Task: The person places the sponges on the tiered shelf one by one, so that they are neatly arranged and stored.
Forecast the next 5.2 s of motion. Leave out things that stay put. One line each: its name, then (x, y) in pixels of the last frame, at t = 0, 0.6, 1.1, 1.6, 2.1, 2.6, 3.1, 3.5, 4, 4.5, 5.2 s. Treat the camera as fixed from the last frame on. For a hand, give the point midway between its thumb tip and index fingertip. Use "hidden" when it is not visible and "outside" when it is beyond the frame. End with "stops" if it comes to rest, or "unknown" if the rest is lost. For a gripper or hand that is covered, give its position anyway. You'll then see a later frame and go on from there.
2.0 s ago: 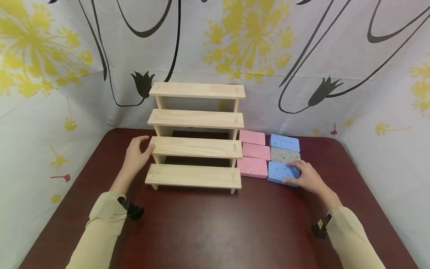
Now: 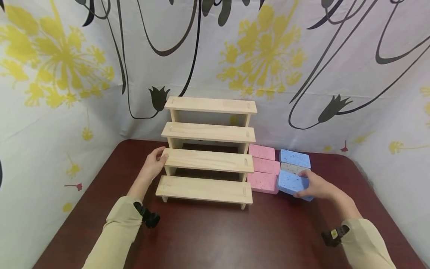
blue sponge: (294, 185) (284, 170) (280, 164) (279, 157) (277, 153) (273, 149) (270, 148) (267, 147) (260, 145) (254, 145) (243, 144)
right hand: (300, 186) (291, 170) (288, 163) (287, 158) (283, 153) (281, 149) (277, 147) (273, 146) (267, 146) (261, 145) (250, 144)

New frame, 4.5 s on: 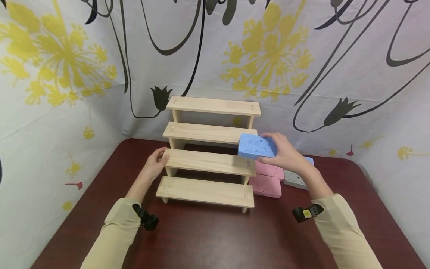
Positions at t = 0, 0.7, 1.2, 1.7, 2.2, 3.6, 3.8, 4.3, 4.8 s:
blue sponge: (257, 147) (246, 146) (239, 146) (234, 145) (230, 144) (219, 141) (217, 137) (212, 133) (210, 127)
right hand: (264, 147) (253, 147) (246, 147) (240, 145) (236, 145) (225, 140) (223, 137) (218, 131) (217, 126)

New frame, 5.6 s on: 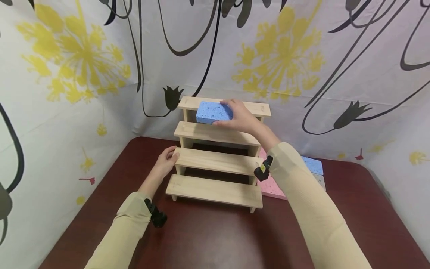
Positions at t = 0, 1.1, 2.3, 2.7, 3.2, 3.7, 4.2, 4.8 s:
blue sponge: (214, 114) (207, 102) stops
right hand: (221, 112) (213, 100) (211, 100) (211, 100) (211, 100) (211, 100) (219, 99) (237, 107)

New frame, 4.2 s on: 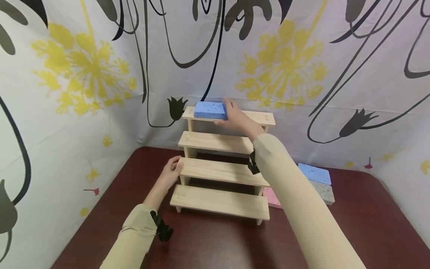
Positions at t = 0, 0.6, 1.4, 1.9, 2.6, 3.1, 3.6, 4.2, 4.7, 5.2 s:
pink sponge: (273, 198) (273, 198) (273, 198) (273, 198) (273, 198) (273, 198) (273, 198) (273, 198) (288, 199) (287, 201)
right hand: (223, 108) (240, 116) (258, 121) (273, 124) (287, 143) (288, 166) (285, 190) (284, 198) stops

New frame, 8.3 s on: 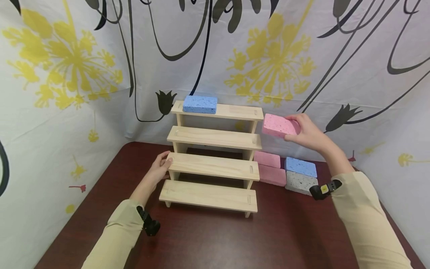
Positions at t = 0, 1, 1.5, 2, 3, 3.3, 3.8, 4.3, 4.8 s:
pink sponge: (280, 127) (252, 112) (241, 110) stops
right hand: (289, 128) (261, 112) (249, 108) (245, 108) (245, 110) (248, 112) (255, 112) (265, 119) (269, 128)

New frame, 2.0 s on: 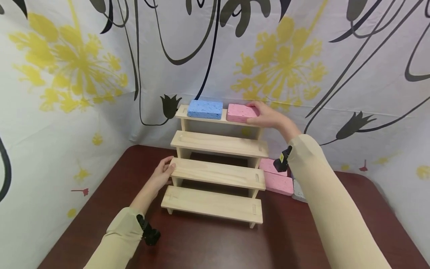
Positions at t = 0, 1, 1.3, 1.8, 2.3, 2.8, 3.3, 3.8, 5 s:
right hand: (252, 114) (251, 115) (254, 117) (262, 118) (272, 125) (276, 134) (287, 149) (299, 167) (309, 189)

